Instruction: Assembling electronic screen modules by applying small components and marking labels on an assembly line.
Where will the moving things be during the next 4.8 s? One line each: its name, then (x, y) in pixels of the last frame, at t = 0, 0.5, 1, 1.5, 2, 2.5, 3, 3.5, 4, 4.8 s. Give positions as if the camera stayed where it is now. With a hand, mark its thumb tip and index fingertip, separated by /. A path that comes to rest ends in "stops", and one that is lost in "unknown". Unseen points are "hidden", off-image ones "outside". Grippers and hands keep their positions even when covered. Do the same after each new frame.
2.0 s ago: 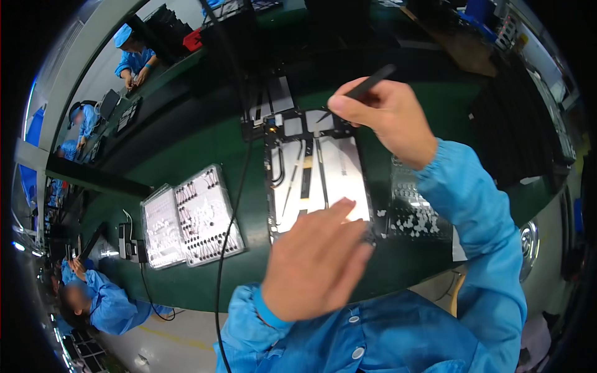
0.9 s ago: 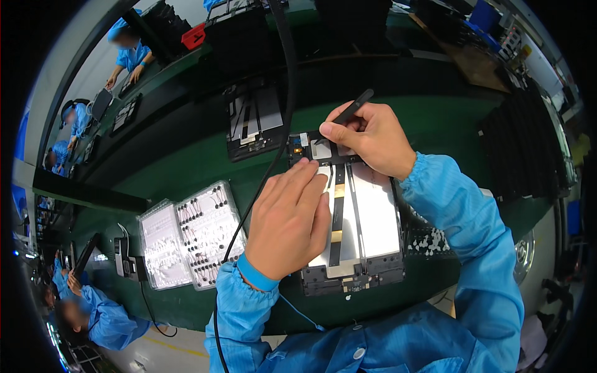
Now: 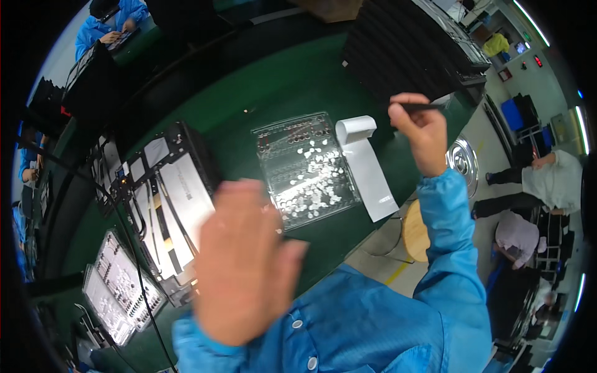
black tweezers: (417, 106) (387, 122) (373, 106) (373, 105) (399, 107) (199, 84) (183, 101) (185, 100) (183, 102) (208, 50)
white label backing strip: (368, 168) (365, 165) (359, 162) (361, 162) (358, 163) (327, 99) stops
left hand: (294, 249)/(276, 205) (367, 157)/(356, 136) (372, 145)/(352, 126) (373, 147)/(352, 126) (373, 145)/(353, 126) (301, 277)/(285, 246) (169, 212)/(160, 191) unknown
right hand: (391, 108)/(391, 99) (375, 120)/(373, 103) (359, 108)/(359, 101) (358, 109)/(359, 100) (385, 108)/(381, 105) (176, 112)/(183, 111) (167, 121)/(175, 120) (168, 122)/(174, 121) (168, 124)/(175, 123) (197, 53)/(198, 52)

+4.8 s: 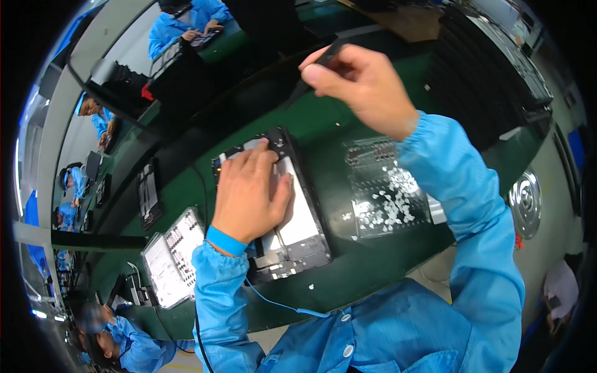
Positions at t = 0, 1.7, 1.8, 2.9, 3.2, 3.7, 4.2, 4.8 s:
black tweezers: (315, 69) (405, 281) (411, 282) (417, 197) (371, 189) (298, 130) (296, 146) (294, 125)
small coin vibration motor: hidden (365, 237) (367, 238) (362, 254) (299, 210) (279, 156) (278, 156) hidden
left hand: (284, 179)/(272, 157) (363, 243)/(382, 238) (365, 246)/(381, 239) (360, 267)/(360, 257) (291, 230)/(292, 218) (268, 168)/(271, 155) (272, 166)/(270, 160) (274, 163)/(271, 161)
right hand: (307, 71)/(304, 68) (385, 261)/(381, 253) (386, 262)/(384, 254) (414, 200)/(415, 190) (341, 211)/(335, 190) (285, 155)/(286, 146) (287, 153)/(284, 144) (280, 149)/(292, 134)

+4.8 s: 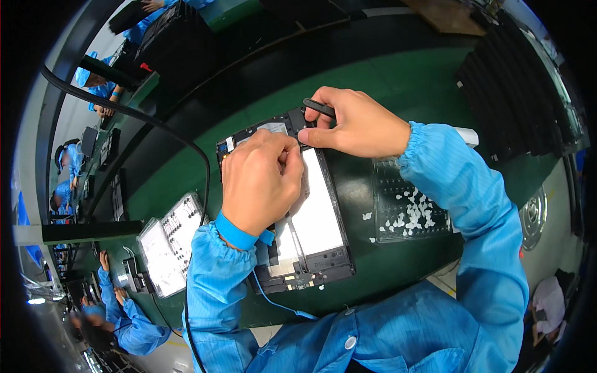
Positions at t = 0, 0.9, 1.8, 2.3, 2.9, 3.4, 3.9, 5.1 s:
black tweezers: (321, 108) (285, 104) (293, 99) (359, 213) (404, 49) (474, 119) (515, 191) (507, 158)
tablet screen module: (286, 196) (286, 196) (286, 196) (283, 208) (335, 52) (296, 72) (312, 93) (312, 93)
white label backing strip: (467, 137) (467, 137) (467, 137) (467, 137) (467, 137) (467, 137) (467, 137) (474, 198)
left hand: (294, 153)/(291, 150) (284, 153)/(284, 147) (282, 138)/(280, 131) (254, 235)/(232, 206) (243, 261)/(239, 217) (256, 286)/(254, 259) (422, 285)/(426, 273) (455, 146)/(453, 131)
right hand: (302, 136)/(316, 119) (299, 140)/(304, 103) (301, 145)/(311, 110) (334, 215)/(343, 187) (372, 46)/(374, 52) (320, 66)/(333, 61) (526, 169)/(502, 175) (496, 155)/(490, 148)

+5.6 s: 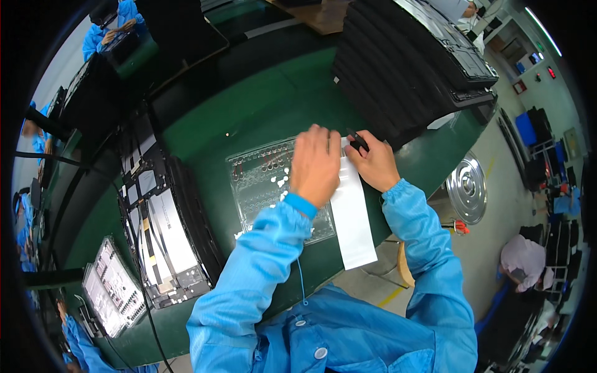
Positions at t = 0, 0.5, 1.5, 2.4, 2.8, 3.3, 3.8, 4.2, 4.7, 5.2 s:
black tweezers: (359, 141) (380, 136) (371, 134) (147, 156) (147, 160) (148, 160) (148, 160) (322, 111) (364, 139) (358, 117)
white label backing strip: (352, 207) (346, 201) (350, 200) (311, 159) (311, 159) (311, 159) (311, 159) (311, 159) (351, 193) (341, 190)
left hand: (338, 155)/(335, 137) (348, 168)/(337, 153) (352, 169)/(340, 151) (145, 258)/(136, 243) (147, 247)/(137, 233) (152, 241)/(141, 224) (176, 225)/(151, 197) (178, 245)/(150, 210) (358, 195)/(344, 169) (354, 175)/(334, 153)
right hand: (349, 148)/(352, 140) (374, 125)/(362, 133) (353, 137)/(357, 132) (132, 173)/(145, 167) (134, 176)/(146, 169) (134, 177)/(146, 170) (138, 175)/(144, 164) (276, 130)/(287, 103) (349, 137)/(347, 124) (340, 119)/(337, 113)

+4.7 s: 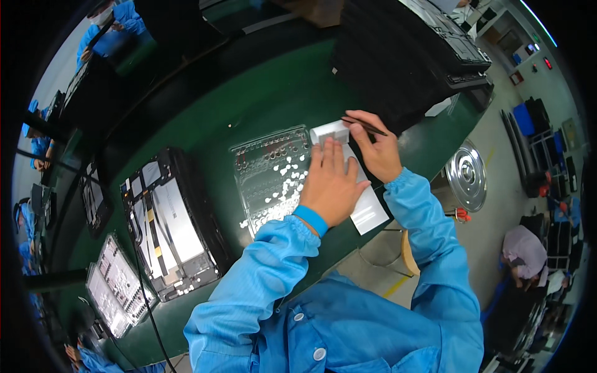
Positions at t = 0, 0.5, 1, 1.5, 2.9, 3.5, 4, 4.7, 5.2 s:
black tweezers: (365, 126) (358, 106) (359, 108) (358, 114) (194, 115) (179, 129) (182, 127) (175, 82) (350, 128)
white label backing strip: (354, 179) (344, 177) (345, 178) (344, 177) (328, 146) stops
left hand: (361, 181)/(347, 156) (356, 162)/(336, 142) (357, 162)/(336, 142) (356, 162)/(337, 141) (280, 272)/(262, 241) (172, 215)/(161, 200) (178, 206)/(167, 190) (187, 197)/(170, 180) (238, 233)/(222, 202)
right hand: (351, 125)/(348, 112) (341, 108)/(338, 102) (346, 106)/(343, 107) (346, 115)/(346, 109) (184, 135)/(187, 132) (170, 142)/(173, 142) (171, 143)/(175, 141) (161, 102)/(166, 96) (348, 119)/(336, 125)

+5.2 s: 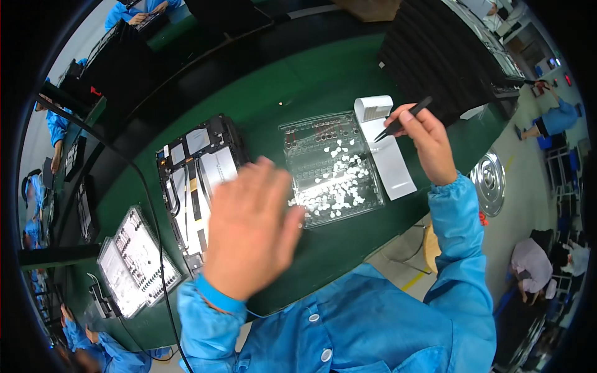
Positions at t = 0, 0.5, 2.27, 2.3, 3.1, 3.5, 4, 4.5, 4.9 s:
black tweezers: (403, 119) (309, 126) (345, 156) (347, 158) (382, 190) (377, 178) (360, 227) (360, 165) (244, 110)
small coin vibration motor: hidden hidden (329, 172) (331, 172) (348, 203) (348, 207) (332, 202) (293, 211) (203, 161)
left hand: (294, 210)/(282, 175) (342, 210)/(327, 191) (322, 170)/(337, 173) (324, 172)/(338, 173) (342, 208)/(338, 192) (346, 213)/(347, 198) (332, 212)/(332, 200) (290, 225)/(289, 218) (194, 180)/(193, 170)
right hand: (403, 111)/(390, 115) (306, 138)/(308, 130) (326, 163)/(329, 165) (327, 165)/(330, 166) (353, 211)/(340, 195) (349, 193)/(333, 192) (341, 214)/(341, 199) (362, 168)/(360, 158) (228, 139)/(247, 124)

